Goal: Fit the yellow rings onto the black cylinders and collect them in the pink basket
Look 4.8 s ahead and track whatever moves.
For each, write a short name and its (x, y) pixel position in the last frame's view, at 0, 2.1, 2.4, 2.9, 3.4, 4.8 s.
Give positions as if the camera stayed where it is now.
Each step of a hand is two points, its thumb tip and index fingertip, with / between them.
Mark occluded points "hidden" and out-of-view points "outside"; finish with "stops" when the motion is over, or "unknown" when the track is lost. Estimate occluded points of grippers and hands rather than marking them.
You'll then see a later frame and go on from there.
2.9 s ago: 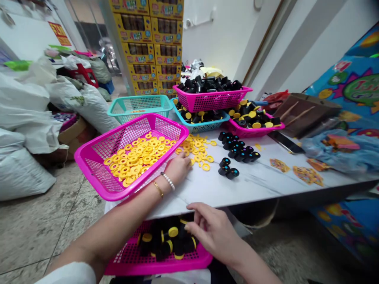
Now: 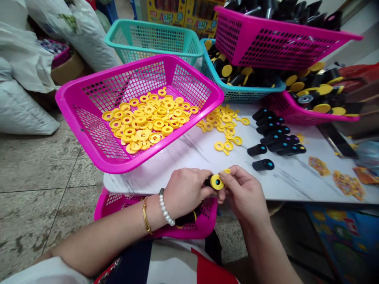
black cylinder: (211, 181) (208, 174) (206, 178) (207, 177) (208, 178) (208, 196)
yellow ring with tab: (217, 182) (216, 176) (214, 179) (215, 178) (214, 179) (217, 199)
left hand: (218, 189)/(211, 187) (227, 188)/(215, 179) (218, 189)/(219, 173) (220, 192)/(219, 183) (220, 193)/(212, 178) (197, 164)/(202, 163)

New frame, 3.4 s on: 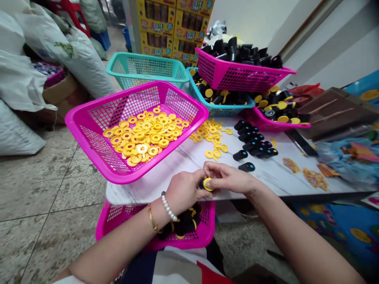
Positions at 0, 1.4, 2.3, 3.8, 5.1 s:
black cylinder: (203, 184) (205, 200) hidden hidden hidden
yellow ring with tab: (208, 184) (212, 200) hidden hidden hidden
black cylinder: (246, 167) (246, 167) (246, 167) (201, 179) (200, 179)
yellow ring with tab: (209, 155) (209, 155) (247, 178) (207, 178) (204, 178)
left hand: (214, 196)/(206, 183) (193, 171)/(197, 171) (254, 184)/(245, 166) (204, 186)/(206, 182) (208, 186)/(208, 188)
right hand: (206, 185)/(210, 179) (212, 201)/(207, 200) (264, 179)/(258, 168) (214, 169)/(215, 174) (206, 171)/(210, 175)

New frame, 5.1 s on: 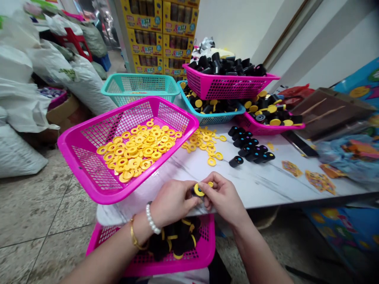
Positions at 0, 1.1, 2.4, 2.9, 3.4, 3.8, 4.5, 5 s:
black cylinder: (194, 191) (195, 189) (193, 194) (196, 235) hidden hidden hidden hidden
yellow ring with tab: (200, 189) (199, 187) (194, 189) (195, 234) hidden hidden hidden hidden
black cylinder: (236, 162) (236, 162) (236, 162) (236, 162) (236, 162) (237, 160) (199, 188) (197, 190)
yellow ring with tab: (212, 163) (212, 163) (212, 163) (212, 163) (211, 172) (212, 181) (221, 191) (202, 188)
left hand: (202, 199)/(203, 201) (197, 196)/(202, 191) (201, 201)/(198, 193) (187, 224)/(201, 220) (213, 195)/(216, 190) (239, 163)/(236, 151) (199, 198)/(201, 187) (204, 196)/(200, 192)
right hand: (198, 183)/(203, 187) (195, 188)/(199, 183) (283, 164)/(257, 166) (245, 187)/(237, 184) (213, 177)/(214, 174) (217, 189)/(214, 185) (224, 196)/(224, 190) (200, 182)/(207, 182)

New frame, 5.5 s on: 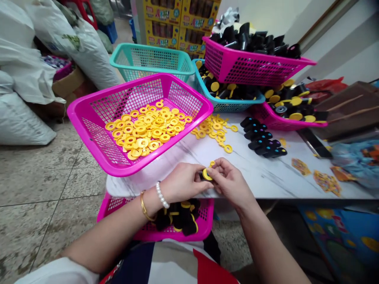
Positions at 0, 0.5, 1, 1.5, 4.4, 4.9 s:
black cylinder: (203, 175) (204, 173) (210, 174) (207, 176) hidden hidden
left hand: (213, 181)/(209, 181) (216, 184)/(209, 167) (214, 181)/(217, 169) (213, 181)/(216, 177) (111, 194)/(70, 164) unknown
right hand: (207, 168)/(212, 168) (210, 168)/(212, 167) (224, 163)/(217, 166) (208, 173)/(210, 169) (245, 199)/(243, 203) (247, 161)/(241, 161)

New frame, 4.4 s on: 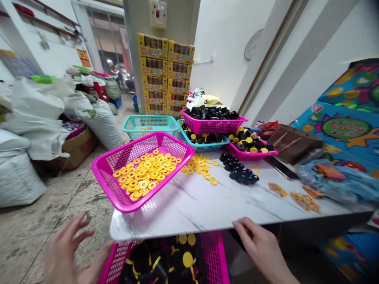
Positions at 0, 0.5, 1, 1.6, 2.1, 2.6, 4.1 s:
black cylinder: hidden hidden hidden hidden (237, 173) (228, 180) (223, 196)
yellow ring with tab: (213, 181) (213, 181) (213, 181) (221, 188) (227, 195) (247, 211) (227, 197)
right hand: (232, 225)/(235, 232) (226, 189)/(222, 190) (226, 185)/(223, 185) (232, 190)/(227, 187) (226, 195)/(226, 193) (247, 207)/(248, 209) (224, 190)/(230, 193)

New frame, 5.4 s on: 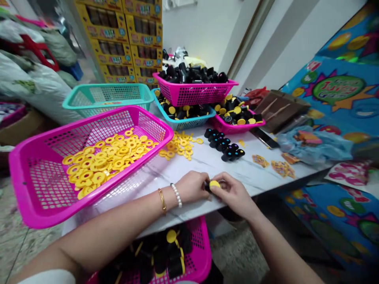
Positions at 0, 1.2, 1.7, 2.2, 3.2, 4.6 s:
black cylinder: hidden hidden (226, 156) (202, 172) (203, 176) (203, 181)
yellow ring with tab: hidden (212, 173) (240, 168) (227, 169) (206, 176) (207, 180)
left hand: (211, 199)/(210, 187) (198, 166)/(199, 162) (228, 159)/(225, 152) (204, 178)/(205, 171) (209, 174)/(207, 180) (210, 188)/(204, 180)
right hand: (211, 188)/(213, 186) (212, 176)/(208, 169) (244, 163)/(244, 167) (229, 167)/(231, 167) (204, 169)/(211, 172) (202, 183)/(205, 178)

